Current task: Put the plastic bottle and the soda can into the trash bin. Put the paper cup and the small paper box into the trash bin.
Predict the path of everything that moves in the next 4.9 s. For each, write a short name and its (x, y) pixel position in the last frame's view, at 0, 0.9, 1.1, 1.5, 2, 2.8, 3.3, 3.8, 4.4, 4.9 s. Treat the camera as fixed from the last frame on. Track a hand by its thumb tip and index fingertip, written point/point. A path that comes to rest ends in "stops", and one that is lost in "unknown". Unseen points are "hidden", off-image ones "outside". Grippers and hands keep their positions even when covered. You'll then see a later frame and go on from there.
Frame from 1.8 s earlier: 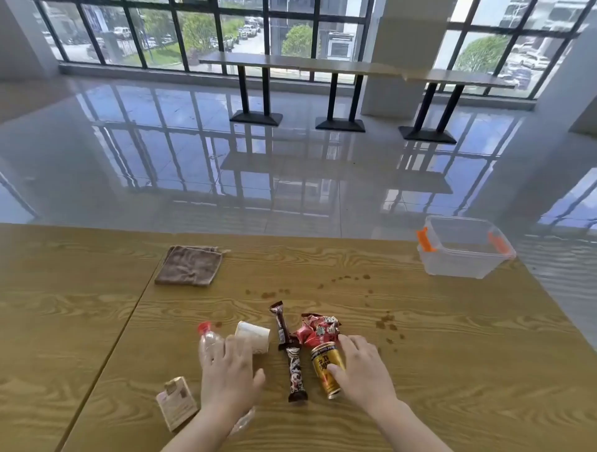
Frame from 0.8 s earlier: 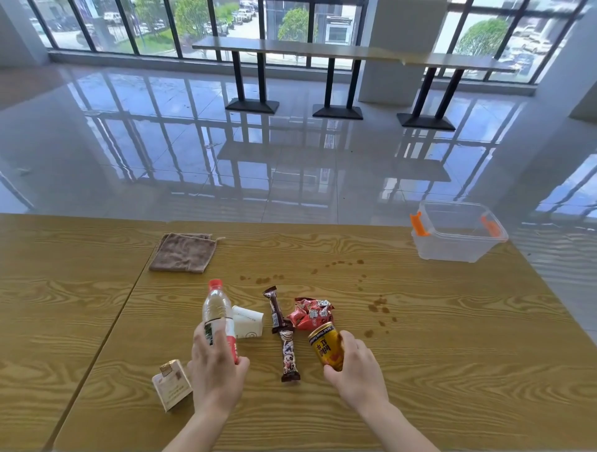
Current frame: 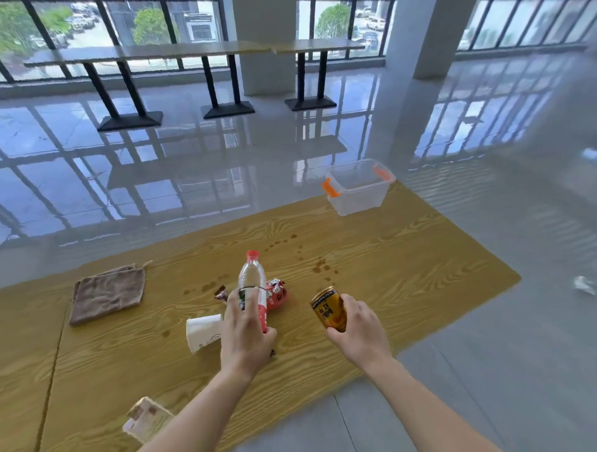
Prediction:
clear plastic bottle with red cap: (253, 291) (455, 394) (469, 422) outside outside outside stops
gold soda can: (330, 309) (513, 432) outside outside outside outside stops
left hand: (267, 331)/(258, 291) outside/(486, 404) outside/(507, 434) outside outside outside outside outside (440, 439)/(432, 391) (310, 403)/(298, 358)
right hand: (328, 326)/(342, 296) outside/(545, 435) outside outside outside outside outside outside (496, 438)/(498, 410) (384, 372)/(382, 339)

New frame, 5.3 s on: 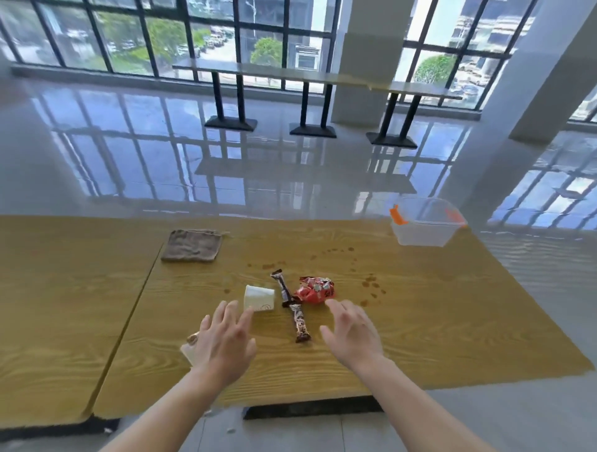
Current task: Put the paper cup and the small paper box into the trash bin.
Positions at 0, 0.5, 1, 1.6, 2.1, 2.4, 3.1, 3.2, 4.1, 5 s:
white paper cup: (259, 298) (259, 298) (253, 298) (251, 295) (275, 295) (318, 314) outside outside outside outside
small paper box: (191, 349) (191, 349) (204, 347) (212, 323) (242, 306) (281, 319) (438, 435) outside outside outside
left hand: (254, 340)/(251, 306) (211, 342)/(208, 311) (202, 357)/(205, 329) (213, 336)/(213, 307) (237, 321)/(246, 289) (273, 331)/(285, 304) outside/(447, 415) outside/(471, 444) outside outside
right hand: (323, 323)/(327, 298) (263, 306)/(266, 288) (260, 303)/(255, 278) (257, 302)/(254, 285) (279, 305)/(283, 281) (320, 328)/(327, 304) outside/(512, 451) outside outside outside

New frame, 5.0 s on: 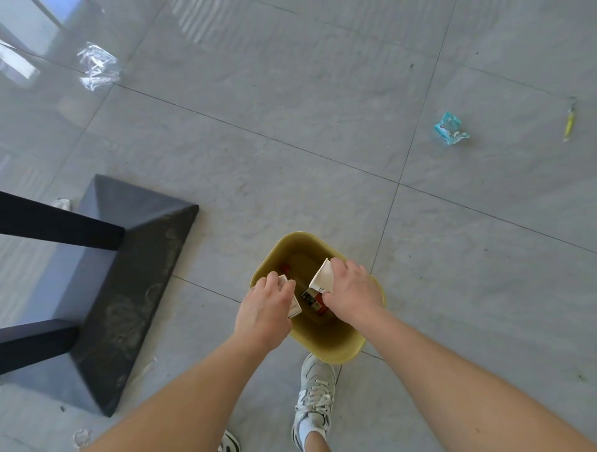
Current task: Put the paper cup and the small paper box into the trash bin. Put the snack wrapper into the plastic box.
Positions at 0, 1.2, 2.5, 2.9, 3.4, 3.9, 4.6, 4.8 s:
white paper cup: (323, 278) (308, 271) hidden hidden hidden hidden hidden hidden
small paper box: (290, 300) (278, 291) hidden hidden hidden hidden hidden hidden
left hand: (289, 317)/(292, 280) (272, 292)/(269, 260) unknown
right hand: (324, 288)/(332, 268) (320, 280)/(326, 255) unknown

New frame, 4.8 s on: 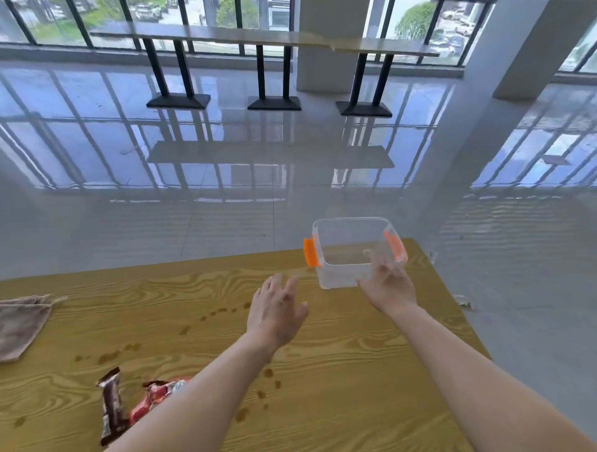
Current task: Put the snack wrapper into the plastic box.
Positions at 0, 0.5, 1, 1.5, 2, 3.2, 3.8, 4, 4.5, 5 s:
clear plastic box with orange latches: (354, 252) (352, 250) (341, 251) (244, 278) (27, 393) outside outside stops
crumpled red snack bag: (164, 393) (164, 393) (164, 393) (164, 393) (164, 393) (164, 393) (164, 393) (156, 405) (174, 403) (184, 383)
brown and white patterned snack bar: outside outside outside outside outside outside outside outside (133, 443) (137, 413)
left hand: (305, 301)/(294, 274) (327, 253)/(316, 240) (305, 262)/(310, 240) (198, 304)/(206, 272) outside outside outside outside outside/(110, 438) outside/(110, 410)
right hand: (362, 277)/(369, 260) (383, 253)/(394, 226) (390, 254)/(384, 224) (290, 249)/(295, 273) (92, 342)/(95, 338) (19, 439)/(35, 399) (141, 411)/(143, 374) (148, 433)/(150, 386) (170, 428)/(166, 393) (176, 412)/(174, 378)

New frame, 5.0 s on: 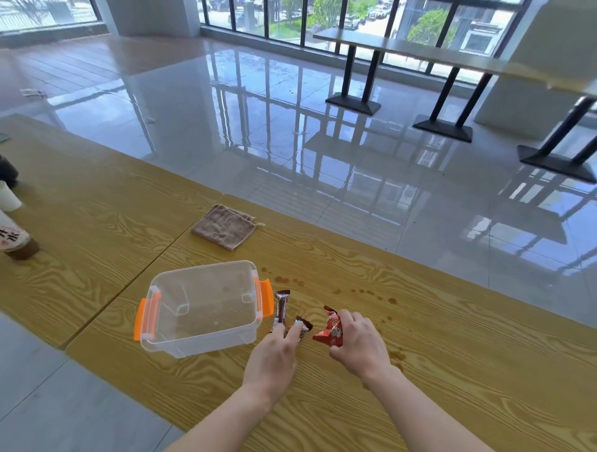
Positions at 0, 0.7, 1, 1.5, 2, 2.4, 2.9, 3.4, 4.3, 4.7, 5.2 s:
crumpled red snack bag: (331, 329) (290, 278) (242, 273) (226, 294) (232, 308) stops
brown and white patterned snack bar: (299, 329) (249, 278) (200, 278) (207, 286) (199, 306) (193, 321) stops
dark brown snack bar: (281, 309) (281, 309) (281, 309) (281, 309) (281, 309) (281, 309) (281, 309) (281, 328) (314, 311) (314, 294) (247, 277)
small red candy packet: (297, 331) (297, 331) (297, 331) (297, 331) (297, 331) (297, 331) (297, 331) (294, 336) (333, 325) (337, 312) (296, 285)
left hand: (282, 349)/(298, 314) (238, 310)/(245, 269) (186, 303)/(190, 263) (175, 305)/(198, 286) (192, 311)/(202, 291) (238, 299)/(243, 278) (296, 289)/(298, 284) (287, 299)/(293, 295) (318, 296)/(329, 301) (312, 280)/(329, 278) (241, 266)/(258, 255)
right hand: (331, 346)/(336, 320) (287, 295)/(294, 268) (235, 291)/(239, 259) (221, 304)/(219, 284) (230, 296)/(225, 271) (271, 289)/(269, 266) (316, 318)/(306, 306) (301, 328)/(289, 321) (339, 321)/(338, 324) (344, 308)/(342, 310) (299, 281)/(297, 278)

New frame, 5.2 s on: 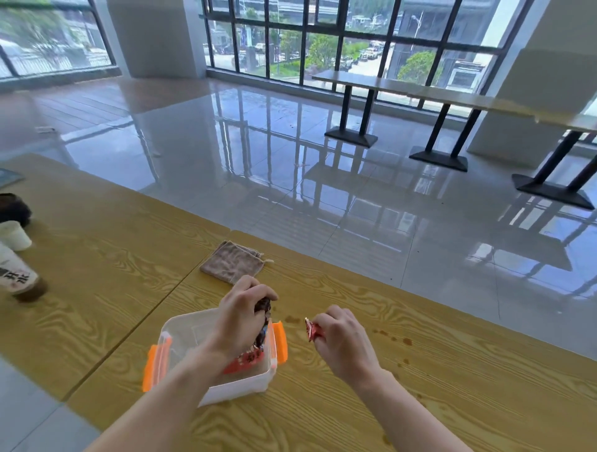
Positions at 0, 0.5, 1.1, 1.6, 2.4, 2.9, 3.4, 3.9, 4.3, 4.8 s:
clear plastic box with orange latches: (216, 357) (216, 357) (218, 354) (219, 354) (326, 345) (437, 361) (527, 380) (554, 360) (559, 352) (558, 352)
crumpled red snack bag: (244, 360) (244, 360) (244, 360) (244, 351) (341, 349) (448, 371) (538, 393) (567, 369) (574, 361) (574, 360)
brown and white patterned snack bar: (202, 367) (202, 367) (202, 367) (196, 369) (296, 347) (399, 353) (487, 368) (520, 352) (528, 347) (538, 346)
dark brown snack bar: (262, 323) (199, 348) (204, 363) (205, 361) (312, 347) (424, 358) (514, 374) (543, 356) (549, 350) (553, 348)
small red candy packet: (312, 330) (236, 343) (220, 382) (221, 381) (322, 372) (427, 385) (491, 382) (545, 379) (554, 374) hidden
left hand: (257, 312)/(274, 300) (190, 340)/(209, 326) (170, 349)/(163, 324) (165, 345)/(162, 352) (280, 320)/(281, 321) (387, 325)/(393, 325) (469, 347)/(477, 344) (507, 336)/(516, 333) (522, 330)/(521, 326) (516, 330)/(505, 300)
right hand: (315, 326)/(312, 322) (245, 340)/(244, 337) (262, 335)/(259, 312) (266, 333)/(266, 317) (380, 345)/(377, 324) (504, 379)/(503, 368) outside outside outside outside

